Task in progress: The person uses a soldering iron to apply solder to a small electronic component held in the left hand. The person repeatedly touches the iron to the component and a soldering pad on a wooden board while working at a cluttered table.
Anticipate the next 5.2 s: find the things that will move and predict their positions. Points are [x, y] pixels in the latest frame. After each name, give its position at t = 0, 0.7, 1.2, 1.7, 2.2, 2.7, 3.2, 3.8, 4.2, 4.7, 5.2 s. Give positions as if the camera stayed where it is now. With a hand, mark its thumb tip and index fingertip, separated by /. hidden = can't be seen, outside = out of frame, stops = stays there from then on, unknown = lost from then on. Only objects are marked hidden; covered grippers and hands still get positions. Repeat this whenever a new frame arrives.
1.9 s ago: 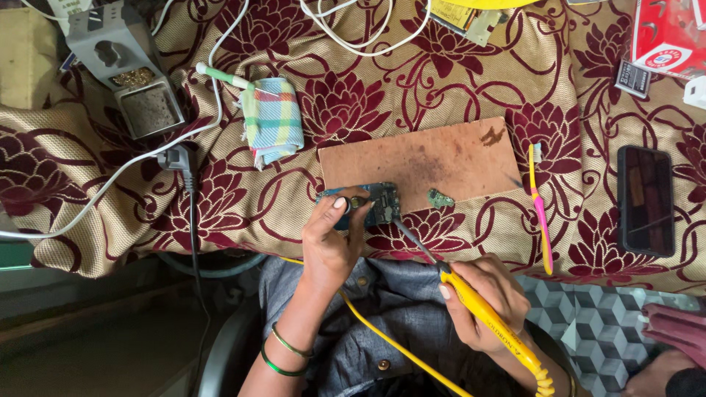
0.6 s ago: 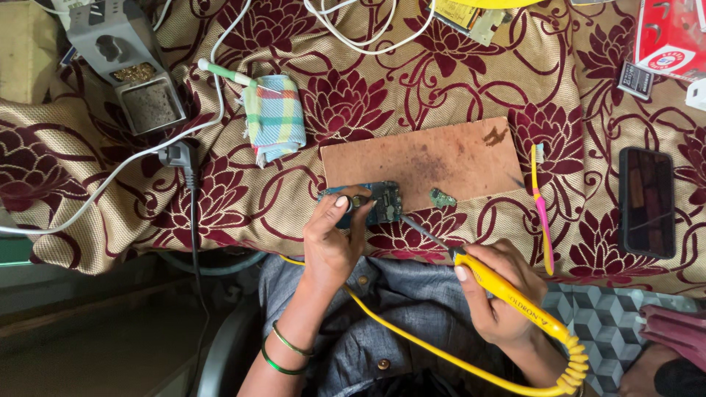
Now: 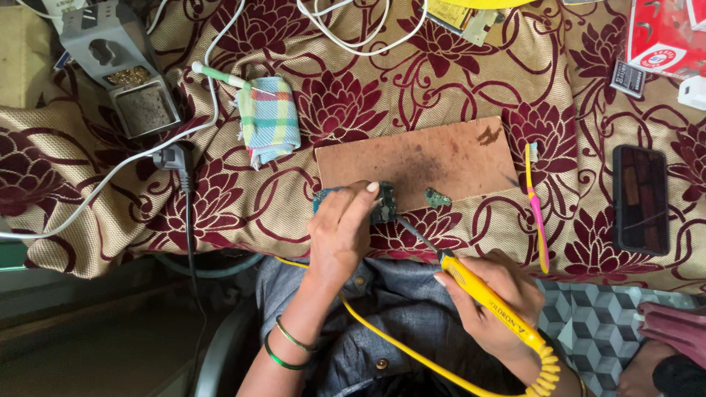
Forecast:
yellow soldering iron: [483, 293] [500, 287] [488, 269] [483, 267] [476, 232] [465, 197] [622, 213] [598, 197] [587, 203] [584, 211] [511, 239]
left hand: [364, 205]/[371, 184] [366, 205]/[369, 181] [367, 202]/[360, 182] [366, 202]/[358, 183] [366, 203]/[358, 184] [367, 202]/[358, 184] [366, 201]/[352, 183] [362, 200]/[339, 185] stops
right hand: [439, 275]/[463, 261] [459, 263]/[473, 246] [451, 251]/[465, 236] [444, 248]/[459, 230] [438, 226]/[448, 211] [429, 205]/[444, 200] [592, 192]/[602, 196] [566, 178]/[575, 179] [559, 184]/[570, 182] [575, 195]/[564, 205] [478, 227]/[486, 214]

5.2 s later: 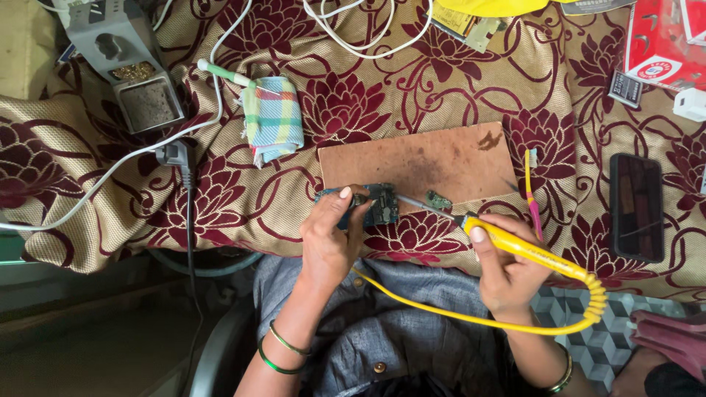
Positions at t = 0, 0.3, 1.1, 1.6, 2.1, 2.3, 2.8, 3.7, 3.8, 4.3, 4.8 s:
yellow soldering iron: [510, 243] [497, 239] [435, 154] [416, 129] [446, 138] [453, 149] [499, 167] [431, 157] [429, 160] [433, 144] [464, 130]
right hand: [478, 231]/[485, 218] [466, 228]/[474, 215] [401, 171]/[417, 165] [397, 161]/[409, 153] [412, 165]/[429, 160] [418, 169]/[438, 170] [460, 167]/[470, 173] [403, 178]/[416, 173] [403, 182]/[417, 176] [403, 162]/[421, 166] [426, 143]/[442, 148]

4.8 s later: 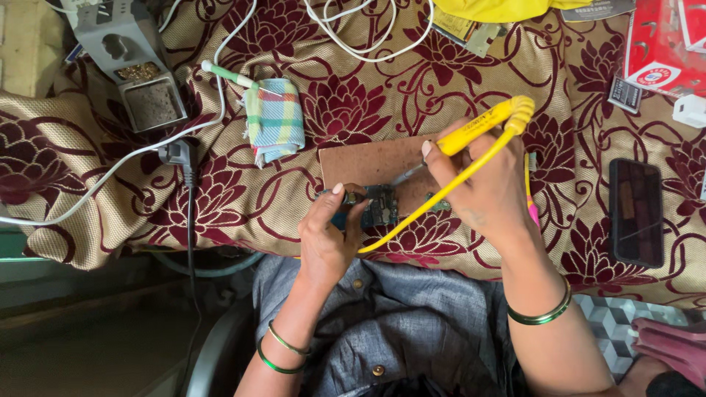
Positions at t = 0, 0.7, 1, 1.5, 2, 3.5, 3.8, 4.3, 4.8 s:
yellow soldering iron: [463, 135] [448, 133] [430, 131] [418, 136] [433, 141] [447, 139] [445, 136] [451, 144] [441, 142]
right hand: [427, 148]/[442, 152] [415, 149]/[429, 155] [404, 156]/[420, 157] [398, 159]/[424, 164] [399, 152]/[418, 157] [414, 157]/[434, 159] [412, 153]/[434, 160] [414, 157]/[432, 163] [406, 162]/[422, 160]

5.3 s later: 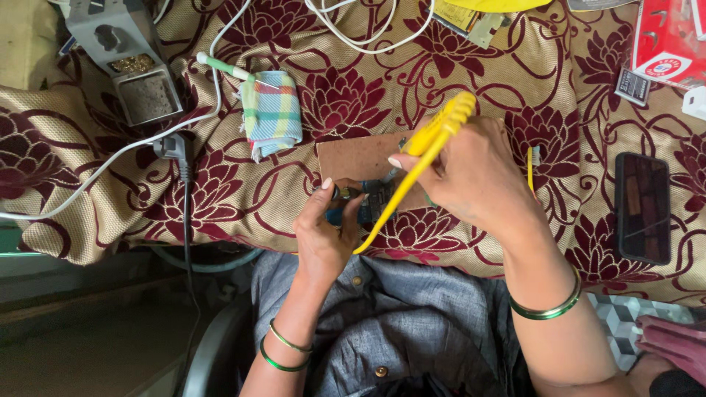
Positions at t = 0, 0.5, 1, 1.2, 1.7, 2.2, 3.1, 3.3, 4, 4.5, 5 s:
yellow soldering iron: [428, 135] [436, 141] [437, 140] [435, 135] [437, 144] [487, 211] [492, 229] [494, 230] [486, 189] [477, 171] [481, 209]
blue circuit board: [363, 202] [364, 203] [363, 202] [365, 202] [367, 202] [367, 201] [357, 188] stops
small round black component: [342, 193] [341, 193] [339, 191] [339, 191] [345, 185] [356, 189] [353, 199] [354, 198] [359, 200] stops
left hand: [356, 197]/[325, 183] [356, 197]/[322, 179] [356, 197]/[319, 177] [355, 197]/[321, 173] [361, 192]/[328, 172] [366, 195]/[339, 178] [366, 199]/[341, 190] [367, 200]/[342, 190] [361, 206]/[354, 193] [365, 208]/[361, 195] [364, 212]/[368, 199]
right hand: [396, 158]/[413, 155] [405, 159]/[421, 160] [404, 159]/[422, 156] [401, 154]/[419, 154] [405, 168]/[418, 160] [446, 207]/[453, 194] [448, 220]/[459, 201] [449, 219]/[460, 201] [443, 197]/[448, 182] [433, 187]/[440, 178] [431, 207]/[444, 190]

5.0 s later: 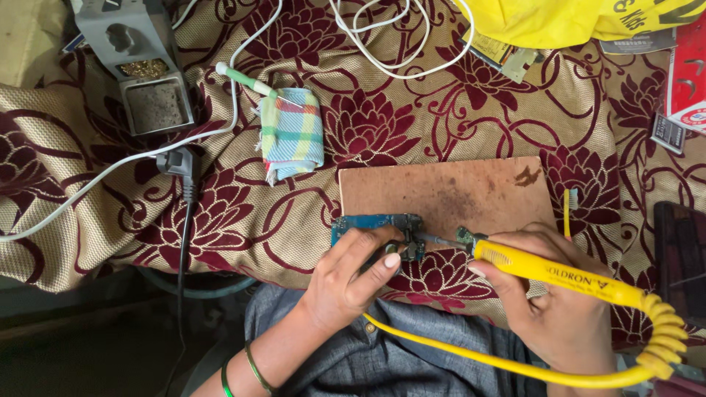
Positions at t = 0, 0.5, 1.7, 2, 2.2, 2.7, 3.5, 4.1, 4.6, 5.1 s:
yellow soldering iron: [541, 270] [578, 275] [576, 250] [562, 225] [554, 266] [548, 341] [551, 311] [549, 293] [551, 285] [547, 302]
blue circuit board: [381, 232] [378, 232] [394, 241] [393, 246] [391, 247] [387, 236] stops
small round black component: [392, 248] [391, 248] [384, 235] [381, 233] [380, 232] [379, 232] [379, 231] [387, 237] hidden hidden
left hand: [388, 259]/[403, 248] [386, 260]/[403, 247] [392, 240]/[375, 216] [390, 239]/[372, 215] [389, 239]/[369, 217] [392, 242]/[371, 220] [390, 240]/[371, 209] [395, 243]/[388, 215] [399, 244]/[392, 218] [394, 244]/[394, 217]
right hand: [475, 261]/[493, 243] [521, 264]/[533, 243] [530, 255]/[527, 247] [513, 233]/[511, 229] [504, 269]/[505, 259] [490, 311]/[499, 294] [492, 292]/[501, 277] [497, 288]/[494, 263] [481, 280]/[493, 267] [488, 293]/[498, 268]

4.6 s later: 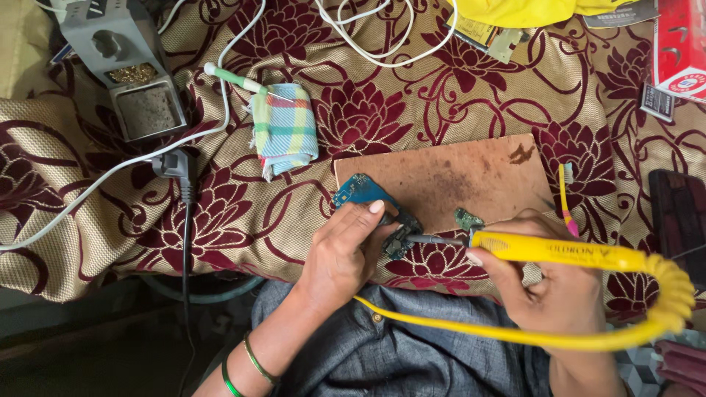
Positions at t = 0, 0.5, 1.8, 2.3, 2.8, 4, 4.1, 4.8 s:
yellow soldering iron: [541, 250] [539, 268] [526, 263] [499, 219] [545, 260] [547, 262] [548, 263] [553, 238]
blue circuit board: [381, 213] [381, 213] [366, 213] [367, 216] [361, 214] [365, 214] [366, 214] [359, 212]
left hand: [392, 226]/[382, 198] [387, 226]/[383, 196] [382, 237]/[393, 201] [383, 227]/[385, 195] [378, 236]/[398, 195] [385, 223]/[385, 187] [383, 222]/[384, 190] [377, 234]/[397, 192]
right hand: [473, 253]/[484, 239] [482, 266]/[489, 239] [464, 257]/[474, 232] [447, 233]/[456, 220] [491, 256]/[496, 233] [492, 256]/[499, 234] [491, 257]/[498, 235] [500, 233]/[505, 219]

